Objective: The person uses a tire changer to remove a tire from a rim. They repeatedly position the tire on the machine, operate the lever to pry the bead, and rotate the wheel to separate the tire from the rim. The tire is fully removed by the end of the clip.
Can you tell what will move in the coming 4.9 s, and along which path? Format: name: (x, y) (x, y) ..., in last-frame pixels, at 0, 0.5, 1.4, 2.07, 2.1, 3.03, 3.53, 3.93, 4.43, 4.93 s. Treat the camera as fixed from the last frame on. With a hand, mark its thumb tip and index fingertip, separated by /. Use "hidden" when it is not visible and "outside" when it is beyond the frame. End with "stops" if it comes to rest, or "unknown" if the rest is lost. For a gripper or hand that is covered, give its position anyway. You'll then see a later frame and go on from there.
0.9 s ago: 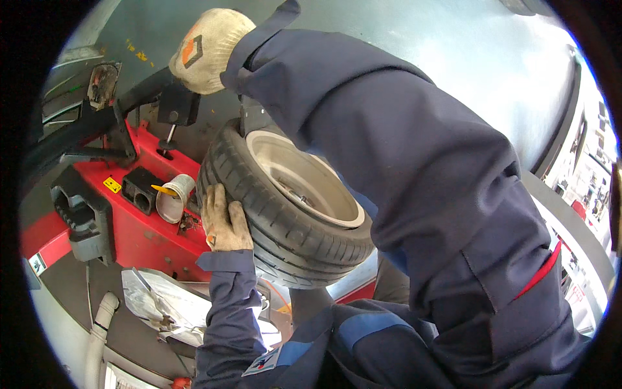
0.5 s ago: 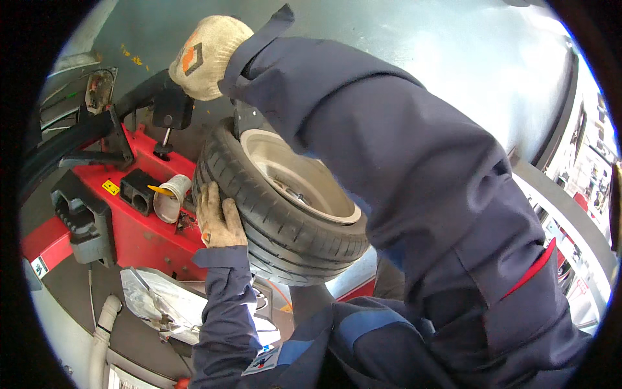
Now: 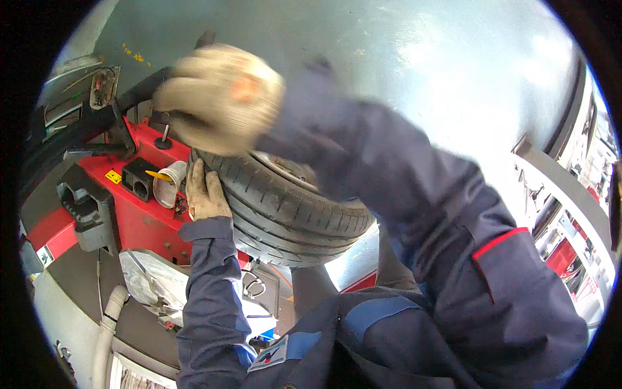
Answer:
car wheel with black tire and silver rim: (282, 197) (289, 187) (273, 190) (293, 132) (296, 130) (310, 123) (293, 204) (311, 202) (318, 202) (321, 218)
left hand: (210, 174)/(198, 161) (196, 174)/(187, 161) (212, 174)/(200, 167) (314, 126)/(259, 150) (315, 122)/(258, 148) (359, 85)/(294, 129) (294, 273)/(290, 260) (303, 282)/(305, 265) (316, 281)/(316, 269) (369, 247)/(366, 239)
right hand: (191, 123)/(177, 106) (322, 238)/(331, 195) (306, 203)/(324, 177) (391, 63)/(393, 59) (390, 61)/(391, 57) (366, 21)/(360, 30) (363, 259)/(356, 228) (374, 274)/(374, 243) (350, 260)/(353, 210) (341, 244)/(332, 194)

